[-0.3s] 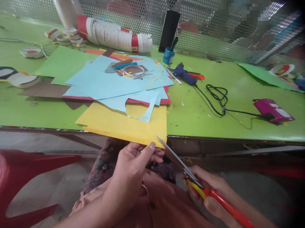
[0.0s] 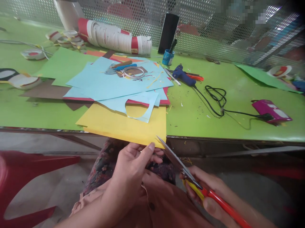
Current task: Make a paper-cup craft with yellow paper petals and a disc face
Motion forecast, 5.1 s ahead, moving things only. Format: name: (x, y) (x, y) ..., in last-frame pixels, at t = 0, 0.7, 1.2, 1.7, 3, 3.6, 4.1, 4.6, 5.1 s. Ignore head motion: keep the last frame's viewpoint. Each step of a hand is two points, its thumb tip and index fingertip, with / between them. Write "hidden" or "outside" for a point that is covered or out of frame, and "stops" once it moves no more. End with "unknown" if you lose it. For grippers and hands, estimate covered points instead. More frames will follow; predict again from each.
scissors with red and yellow handles: (193, 181) (193, 180) (192, 179) (192, 179) (192, 182) (192, 182) (190, 183) (188, 184) (183, 184)
yellow paper sheet: (124, 125) (125, 126) (126, 126) (126, 126) (124, 127) (125, 127) (124, 129) (123, 130) (119, 132)
left hand: (158, 144)/(158, 146) (160, 144)/(158, 144) (162, 144)/(160, 146) (162, 144)/(161, 145) (159, 145)/(159, 148) (159, 146)/(159, 149) (153, 146)/(154, 148) (149, 149)/(154, 153) (139, 150)/(144, 153)
right hand: (207, 204)/(179, 181) (207, 205)/(179, 178) (203, 202)/(180, 182) (203, 201)/(181, 180) (208, 204)/(178, 183) (206, 205)/(179, 183) (201, 203)/(178, 187) (200, 206)/(177, 183) (196, 209)/(176, 189)

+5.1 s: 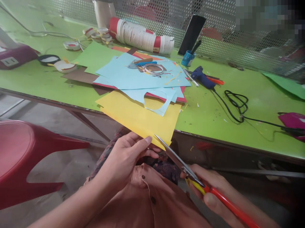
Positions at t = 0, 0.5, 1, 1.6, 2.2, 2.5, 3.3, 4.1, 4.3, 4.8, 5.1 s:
scissors with red and yellow handles: (193, 178) (187, 180) (185, 179) (185, 175) (186, 174) (186, 174) (185, 170) (182, 170) stops
left hand: (154, 137)/(158, 141) (145, 137)/(150, 137) (142, 137)/(148, 138) (145, 139)/(149, 140) (143, 140)/(148, 141) (140, 137)/(148, 136) (134, 132)/(141, 128) (135, 130)/(141, 127) (135, 130)/(140, 127) (136, 131)/(141, 128) (136, 132)/(142, 129)
right hand: (207, 200)/(183, 183) (195, 200)/(179, 188) (193, 200)/(178, 187) (196, 201)/(179, 181) (194, 200)/(182, 185) (196, 203)/(181, 185) (191, 195)/(180, 179) (189, 196)/(179, 181) (190, 195)/(180, 182) (190, 195)/(180, 182) (188, 196)/(174, 177)

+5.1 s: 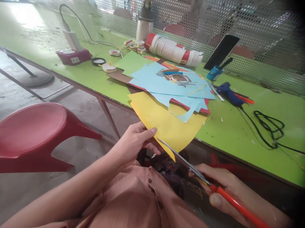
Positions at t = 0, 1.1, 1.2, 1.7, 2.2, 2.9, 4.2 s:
yellow paper sheet: (165, 122) (166, 124) (166, 124) (168, 125) (169, 125) (172, 127) (173, 129)
left hand: (162, 130)/(166, 129) (162, 129)/(167, 131) (162, 130)/(167, 131) (155, 124)/(159, 127) (158, 124)/(160, 127) (160, 126)/(162, 130) (157, 127)/(158, 127)
right hand: (211, 203)/(191, 184) (209, 203)/(190, 190) (208, 205)/(190, 191) (208, 203)/(187, 185) (205, 199)/(185, 184) (200, 194)/(183, 180) (197, 193)/(184, 180)

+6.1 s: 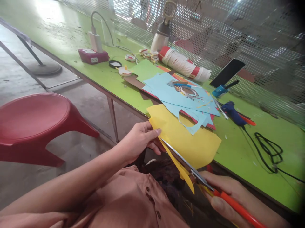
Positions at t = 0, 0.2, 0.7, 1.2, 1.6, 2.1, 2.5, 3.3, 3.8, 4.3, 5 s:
scissors with red and yellow handles: (203, 181) (203, 180) (205, 179) (207, 177) (203, 179) (202, 174) (204, 179) (201, 177) (204, 182) (202, 181) hidden
left hand: (171, 131)/(170, 133) (170, 131)/(170, 132) (169, 131)/(170, 132) (165, 131)/(169, 130) (165, 130)/(168, 130) (162, 127)/(167, 131) (162, 128)/(168, 134) (162, 128)/(169, 133) (163, 129)/(171, 132) stops

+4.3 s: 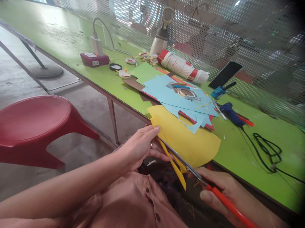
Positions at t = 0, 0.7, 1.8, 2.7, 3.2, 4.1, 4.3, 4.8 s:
scissors with red and yellow handles: (197, 175) hidden (258, 147) stops
yellow paper sheet: (184, 137) (180, 140) (177, 137) (183, 134) (186, 116) (185, 122) stops
yellow paper petal: hidden (167, 153) (173, 165) (187, 168) (203, 133) (223, 81) (222, 80) (213, 95)
stack of light blue and colored paper sheets: (180, 98) (180, 98) (180, 98) (177, 86) (176, 83) (203, 72) stops
left hand: (163, 130)/(172, 134) (162, 131)/(169, 136) (169, 139)/(169, 145) (177, 135)/(182, 143) (185, 112)/(191, 116) (217, 75)/(213, 71) (219, 71)/(215, 74) (212, 98)/(207, 102)

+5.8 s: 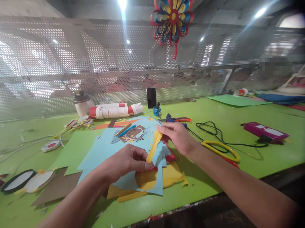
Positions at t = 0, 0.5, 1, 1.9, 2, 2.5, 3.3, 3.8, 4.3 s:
yellow paper petal: (154, 146) (153, 149) (148, 149) (146, 148) (146, 148) (146, 147) (147, 153) (148, 154) (153, 155)
left hand: (155, 167)/(153, 170) (147, 146)/(152, 151) (151, 145)/(149, 151) (151, 144)/(148, 149) (150, 144)/(149, 149) (148, 143)/(149, 150) (154, 146)/(153, 153) (152, 146)/(155, 152) (148, 142)/(149, 151)
right hand: (156, 127)/(161, 136) (154, 128)/(159, 138) (158, 123)/(154, 135) (151, 138)/(152, 145) (151, 138)/(151, 144) (153, 134)/(149, 136) (151, 136)/(155, 145) (150, 138)/(153, 145) (153, 138)/(154, 141)

